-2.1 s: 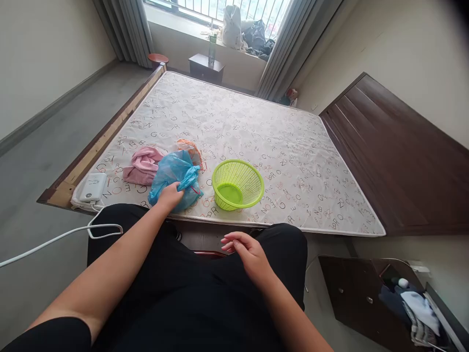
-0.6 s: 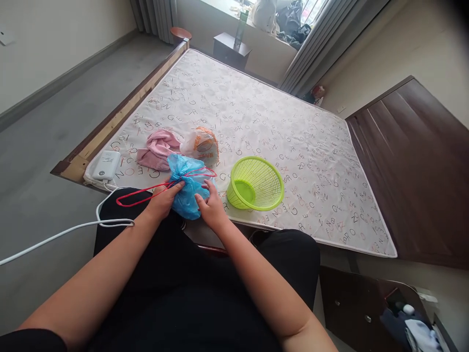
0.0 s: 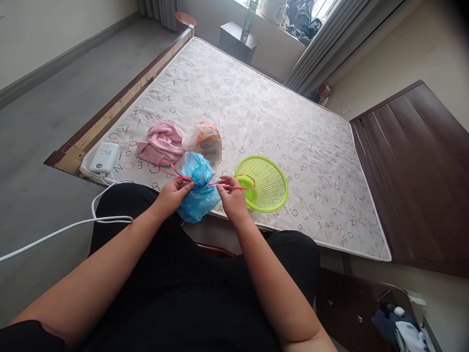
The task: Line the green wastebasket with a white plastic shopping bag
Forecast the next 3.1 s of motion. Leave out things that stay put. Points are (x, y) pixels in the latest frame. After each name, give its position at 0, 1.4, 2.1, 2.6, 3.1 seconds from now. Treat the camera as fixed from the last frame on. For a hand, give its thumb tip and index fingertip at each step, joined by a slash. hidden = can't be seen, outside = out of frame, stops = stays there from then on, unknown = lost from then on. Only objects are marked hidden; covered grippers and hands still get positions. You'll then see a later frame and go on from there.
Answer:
blue drawstring trash bag: (197, 188) (216, 188) (211, 194) (213, 191) (217, 186)
left hand: (196, 183)/(194, 183) (207, 140)/(209, 142) (227, 179)/(231, 167) (219, 163)/(220, 167) (230, 172)/(232, 162)
right hand: (215, 185)/(219, 180) (262, 178)/(269, 170) (242, 169)/(244, 155) (252, 173)/(254, 175) (254, 168)/(251, 169)

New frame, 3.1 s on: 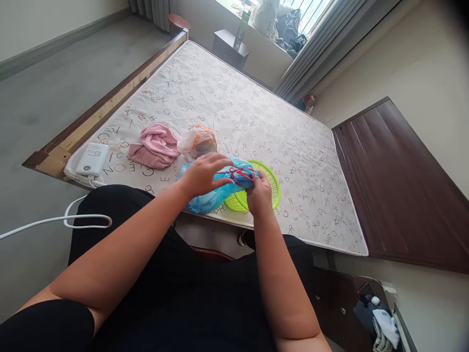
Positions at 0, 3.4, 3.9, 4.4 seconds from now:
blue drawstring trash bag: (216, 190) (209, 182) (193, 191) (195, 190)
filled white and orange shopping bag: hidden hidden (243, 130) (207, 107)
left hand: (229, 176)/(231, 166) (159, 143)/(160, 140) (173, 149)/(175, 150) (184, 160)/(184, 161)

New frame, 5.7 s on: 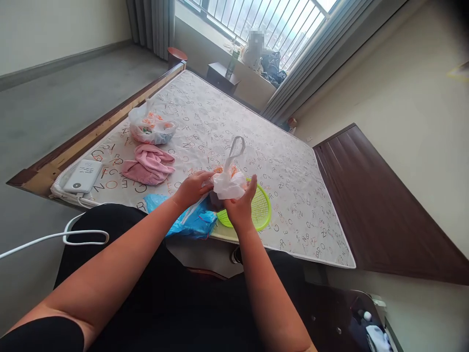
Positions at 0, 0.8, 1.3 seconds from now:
white shopping bag with orange print: (227, 184) (214, 182) (209, 180)
black plastic bag bundle: (215, 200) (195, 190) (187, 190)
left hand: (214, 183)/(217, 174) (184, 153)/(186, 156) (169, 149)/(171, 156)

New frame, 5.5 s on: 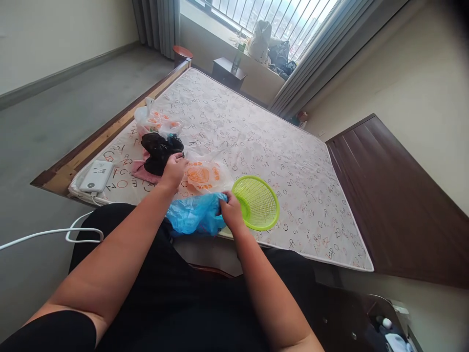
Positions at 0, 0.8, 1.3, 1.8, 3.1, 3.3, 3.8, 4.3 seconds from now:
blue drawstring trash bag: (196, 213) (236, 200) (243, 206) (253, 208) (257, 210) (249, 205) (251, 210) (249, 215)
right hand: (220, 200)/(218, 196) (279, 206)/(291, 200) (273, 209)/(272, 202) (280, 207)/(277, 202) (285, 215)/(285, 214) (276, 217)/(276, 216) (282, 215)/(283, 210) (278, 206)/(278, 207)

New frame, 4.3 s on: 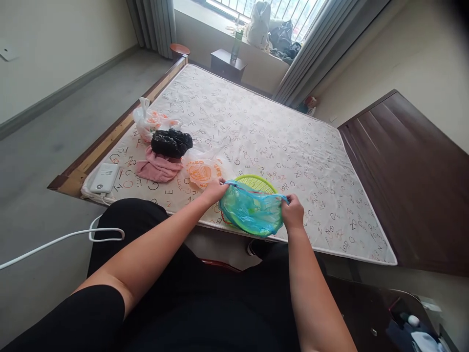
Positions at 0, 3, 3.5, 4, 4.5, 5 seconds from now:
left hand: (230, 187)/(228, 187) (230, 199)/(226, 184) unknown

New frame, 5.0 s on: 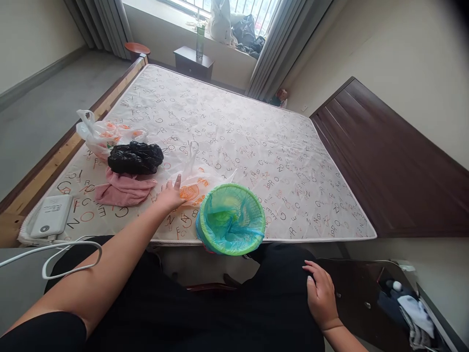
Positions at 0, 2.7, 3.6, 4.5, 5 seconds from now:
filled white and orange shopping bag: (107, 134) (85, 112) (236, 208) (225, 205) (223, 222)
left hand: (186, 199)/(177, 175) (93, 116)/(95, 104) (231, 226)/(232, 224) (218, 221)/(217, 223) (214, 217)/(222, 214)
right hand: (308, 276)/(302, 268) (306, 271)/(301, 265) (310, 278)/(303, 270) (225, 212)/(222, 205) (222, 217)/(218, 215)

